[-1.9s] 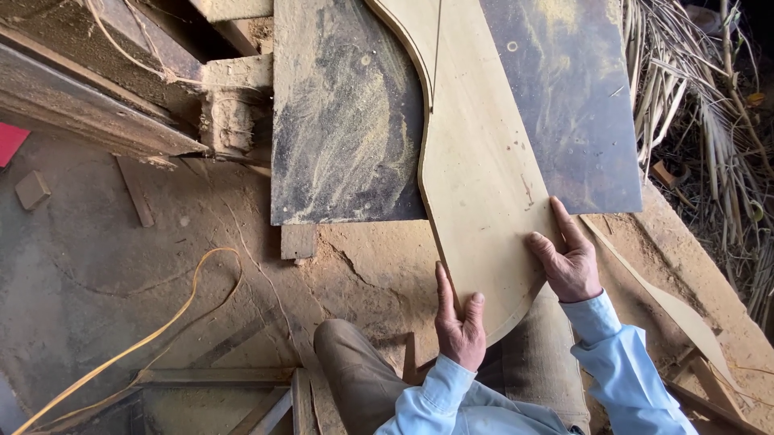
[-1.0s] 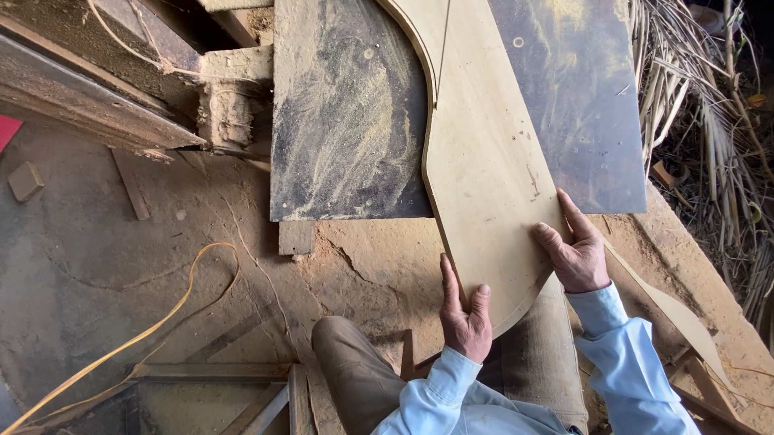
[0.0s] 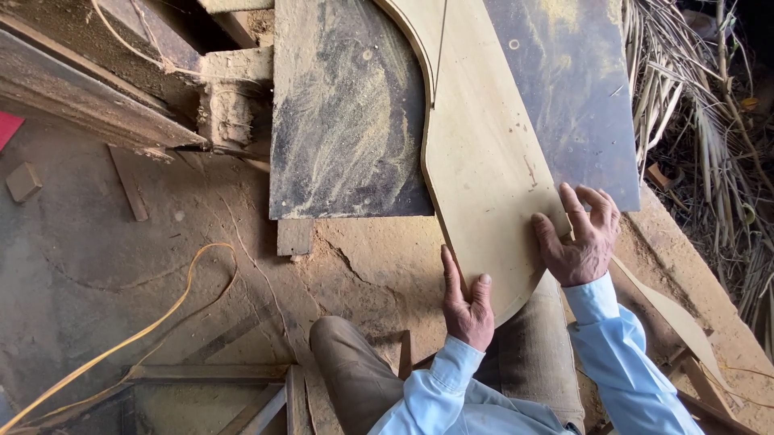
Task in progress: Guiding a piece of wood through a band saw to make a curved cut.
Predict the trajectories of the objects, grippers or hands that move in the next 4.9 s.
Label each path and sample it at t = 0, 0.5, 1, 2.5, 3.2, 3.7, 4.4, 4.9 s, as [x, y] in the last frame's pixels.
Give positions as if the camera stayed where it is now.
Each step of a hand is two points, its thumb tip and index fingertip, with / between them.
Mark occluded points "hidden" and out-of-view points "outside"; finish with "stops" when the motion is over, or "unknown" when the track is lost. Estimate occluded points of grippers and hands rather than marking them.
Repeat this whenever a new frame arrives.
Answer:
pale wooden board with a curved edge: [479, 133] [482, 130] [482, 129] [486, 122] [487, 119] [486, 117] stops
left hand: [483, 275]/[443, 249] [485, 271]/[445, 243] [489, 267]/[448, 241] [498, 255]/[456, 230] [499, 253]/[457, 227] [503, 247]/[459, 223] [500, 241]/[459, 216] [499, 238]/[460, 214]
right hand: [537, 216]/[563, 188] [541, 209]/[552, 185] [545, 204]/[555, 179] [552, 189]/[558, 164] [554, 186]/[560, 162] [554, 180]/[560, 155] [553, 175]/[559, 150] [552, 171]/[559, 148]

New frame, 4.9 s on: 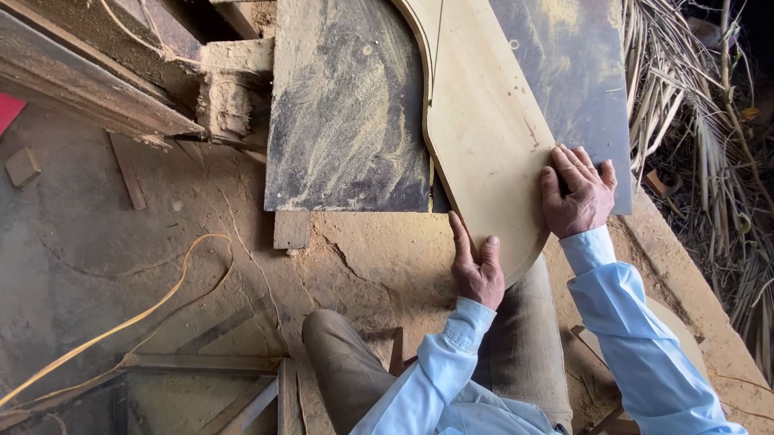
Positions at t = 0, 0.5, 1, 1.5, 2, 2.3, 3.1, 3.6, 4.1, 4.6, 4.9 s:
left hand: [491, 237]/[454, 212] [488, 237]/[454, 213] [486, 236]/[452, 210] [485, 231]/[451, 205] [486, 226]/[450, 199] [485, 226]/[451, 199] [484, 227]/[449, 199] [480, 223]/[446, 193] [477, 221]/[442, 189] stops

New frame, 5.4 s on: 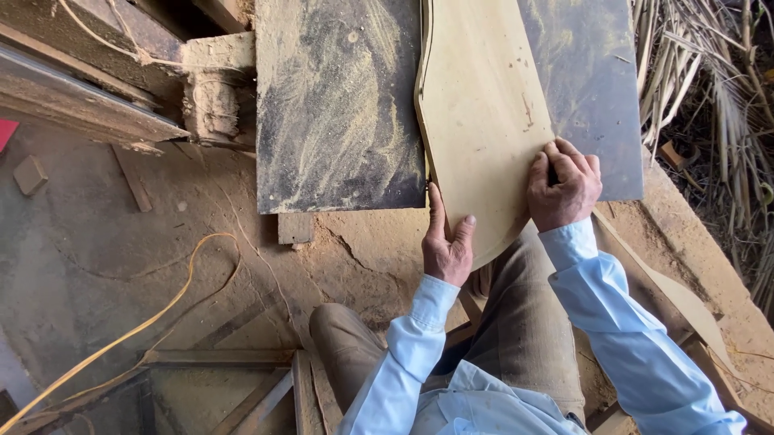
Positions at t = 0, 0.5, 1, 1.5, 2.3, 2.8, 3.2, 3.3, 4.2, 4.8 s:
pale wooden board with a curved edge: [480, 99] [486, 108] [484, 109] [482, 106] [481, 104] [480, 102] [480, 101] [479, 102] [479, 82] [481, 72]
left hand: [472, 218]/[432, 184] [464, 219]/[430, 184] [459, 213]/[427, 179] [455, 209]/[424, 174] [452, 203]/[421, 167] [444, 210]/[415, 172] [441, 205]/[414, 167] [441, 203]/[414, 165] [442, 195]/[416, 160] [458, 248]/[421, 203]
right hand: [542, 155]/[547, 141] [543, 162]/[548, 148] [539, 160]/[545, 148] [536, 156]/[541, 146] [533, 152]/[536, 152] [527, 164]/[532, 168] [527, 159]/[532, 161] [527, 158]/[531, 160] [527, 150]/[534, 156] [525, 149]/[528, 136]

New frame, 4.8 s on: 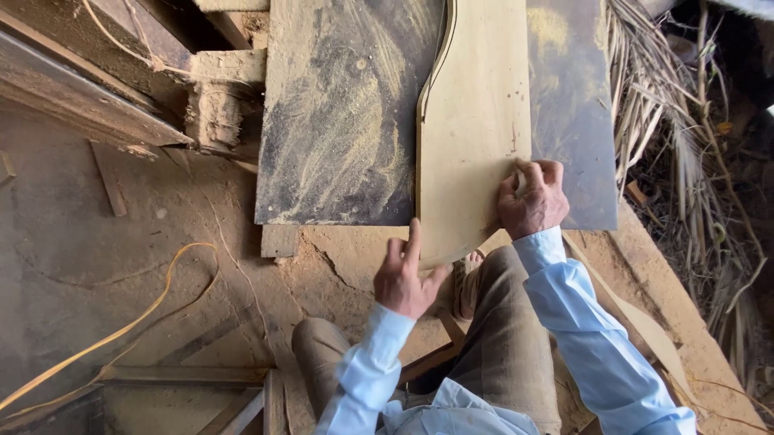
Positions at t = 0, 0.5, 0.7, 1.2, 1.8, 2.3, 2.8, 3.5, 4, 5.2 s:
pale wooden board with a curved edge: [478, 106] [476, 94] [476, 94] [476, 91] [475, 97] [475, 99] [476, 99] [475, 98] [480, 80] [479, 87]
left hand: [449, 267]/[416, 222] [441, 266]/[417, 227] [442, 266]/[418, 226] [436, 266]/[420, 227] [431, 270]/[417, 229] [427, 268]/[413, 226] [427, 264]/[413, 221] stops
right hand: [513, 178]/[516, 167] [514, 176]/[510, 151] [514, 176]/[510, 151] [517, 179]/[512, 153] [516, 184]/[513, 160] [513, 184]/[512, 161] [514, 179]/[512, 157] [517, 176]/[515, 156] [513, 176]/[513, 157] [518, 172]/[518, 152]

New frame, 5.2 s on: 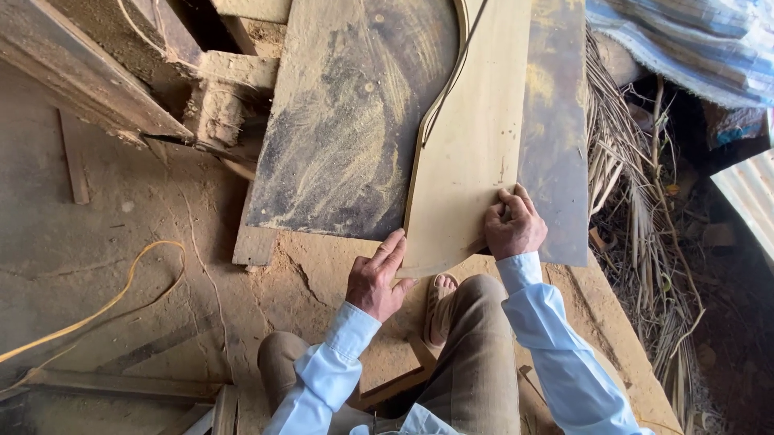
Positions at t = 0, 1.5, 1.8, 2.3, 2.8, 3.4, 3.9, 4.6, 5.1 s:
pale wooden board with a curved edge: [474, 126] [473, 119] [472, 118] [474, 123] [474, 122] [472, 130] [472, 143] [467, 149] [461, 166]
left hand: [412, 284]/[404, 242] [418, 274]/[408, 232] [418, 273]/[408, 231] [418, 272]/[407, 231] [428, 273]/[407, 239] [430, 276]/[415, 263] [454, 299]/[445, 289] [463, 275]/[421, 269] [470, 295]/[466, 287]
right hand: [501, 208]/[502, 189] [504, 195]/[504, 180] [504, 193]/[504, 178] [502, 195]/[503, 180] [503, 205]/[503, 189] [511, 213]/[509, 200] [519, 222]/[516, 209] [522, 227]/[517, 214] [526, 248]/[521, 231]

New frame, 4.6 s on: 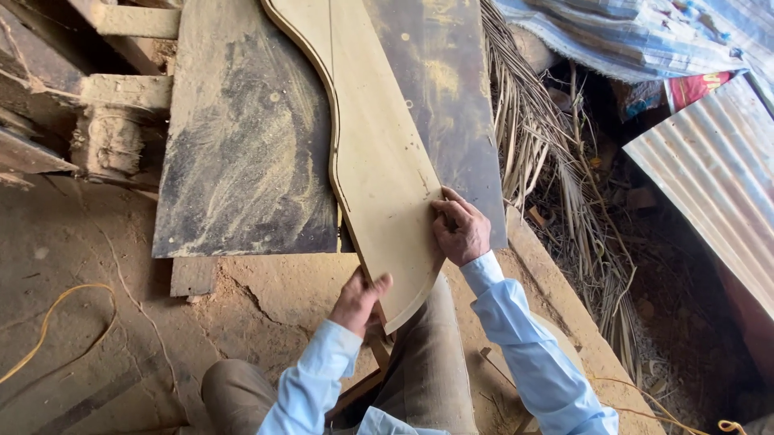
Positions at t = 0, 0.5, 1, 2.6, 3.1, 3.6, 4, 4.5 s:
pale wooden board with a curved edge: [377, 147] [374, 166] [377, 197] [318, 354] [326, 388] [334, 369] [358, 323] [441, 261]
left hand: [385, 273]/[354, 272] [400, 291]/[397, 283] [392, 335]/[389, 338] unknown
right hand: [441, 218]/[435, 205] [448, 237]/[440, 222] [443, 267]/[443, 262] [366, 301]/[366, 311] [351, 402]/[343, 403] [418, 359]/[412, 360] [444, 290]/[436, 296] [532, 269]/[523, 270]

